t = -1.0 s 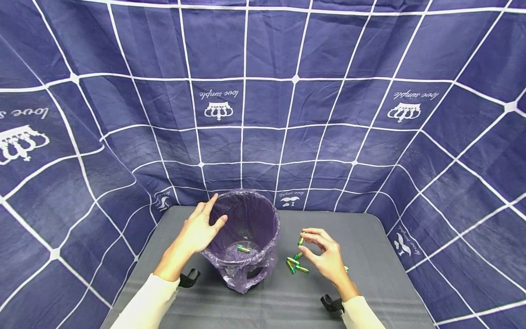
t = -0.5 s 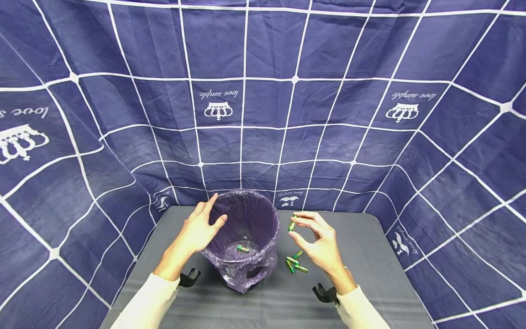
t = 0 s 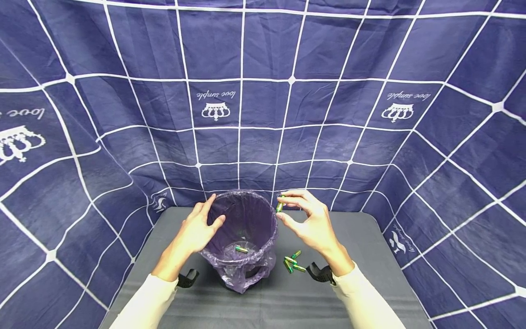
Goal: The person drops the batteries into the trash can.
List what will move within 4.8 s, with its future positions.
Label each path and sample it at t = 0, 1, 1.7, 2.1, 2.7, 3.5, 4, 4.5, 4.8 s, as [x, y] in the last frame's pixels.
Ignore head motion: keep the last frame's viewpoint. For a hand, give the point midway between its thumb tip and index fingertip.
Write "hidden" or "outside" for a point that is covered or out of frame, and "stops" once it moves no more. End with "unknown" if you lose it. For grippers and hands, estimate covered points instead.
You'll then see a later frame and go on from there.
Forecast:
green and gold battery: [279, 207] [249, 194] [247, 223] [245, 241] stops
right hand: [275, 210] [242, 197] [237, 201] [254, 203] [278, 212] [299, 228] [319, 242] [332, 263] [334, 269]

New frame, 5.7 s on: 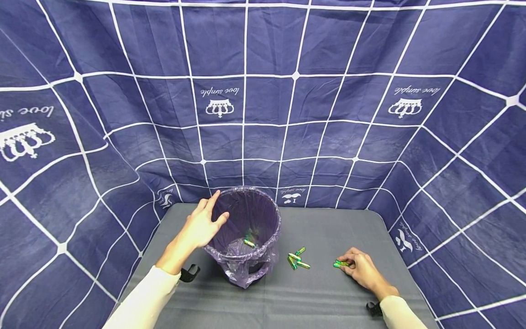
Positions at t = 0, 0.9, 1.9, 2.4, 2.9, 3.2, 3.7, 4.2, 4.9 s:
green and gold battery: [339, 265] [336, 269] [331, 262] [326, 245] [318, 233] [311, 225] [295, 207] [272, 190] [246, 186]
right hand: [339, 269] [332, 276] [328, 267] [324, 250] [316, 238] [308, 230] [291, 211] [267, 194] [239, 189]

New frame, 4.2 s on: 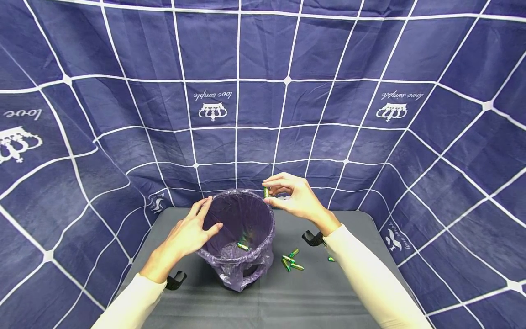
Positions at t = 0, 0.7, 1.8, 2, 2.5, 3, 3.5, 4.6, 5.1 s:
green and gold battery: [266, 192] [240, 189] [234, 252] stops
right hand: [261, 196] [233, 192] [246, 192] [254, 193] [274, 199] [291, 211] [305, 225] [322, 260] [326, 264]

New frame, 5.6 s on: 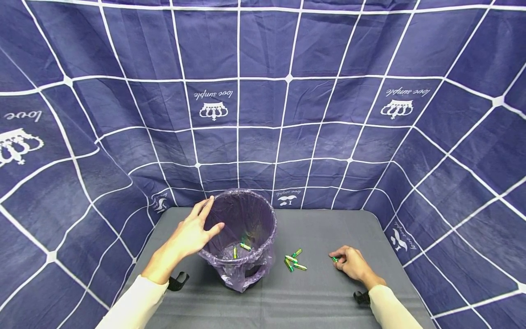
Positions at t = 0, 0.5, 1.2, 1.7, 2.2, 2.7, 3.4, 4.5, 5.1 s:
green and gold battery: [335, 260] [334, 258] [330, 247] [324, 239] [317, 229] [307, 221] [284, 201] [237, 191] [245, 251]
right hand: [332, 265] [330, 264] [328, 252] [321, 242] [314, 233] [303, 226] [277, 205] [228, 194] [232, 196]

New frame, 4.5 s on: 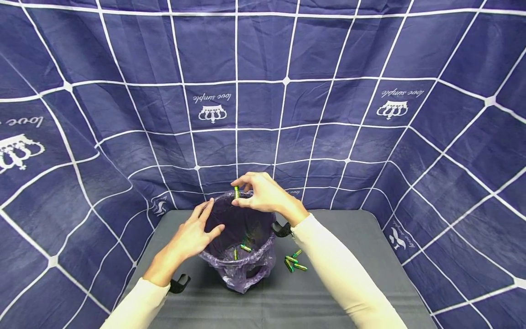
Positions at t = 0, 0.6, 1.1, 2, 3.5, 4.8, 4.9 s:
green and gold battery: [237, 192] [245, 253] stops
right hand: [228, 195] [232, 197] [248, 199] [274, 211] [295, 257] stops

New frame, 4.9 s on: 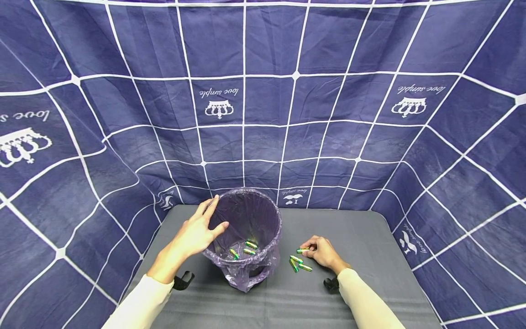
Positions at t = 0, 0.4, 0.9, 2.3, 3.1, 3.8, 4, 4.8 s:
green and gold battery: [302, 250] [305, 246] [305, 234] [278, 200] [243, 195] [240, 212] hidden hidden
right hand: [300, 256] [302, 251] [302, 238] [276, 202] [240, 196] [237, 195] [241, 196] [265, 201]

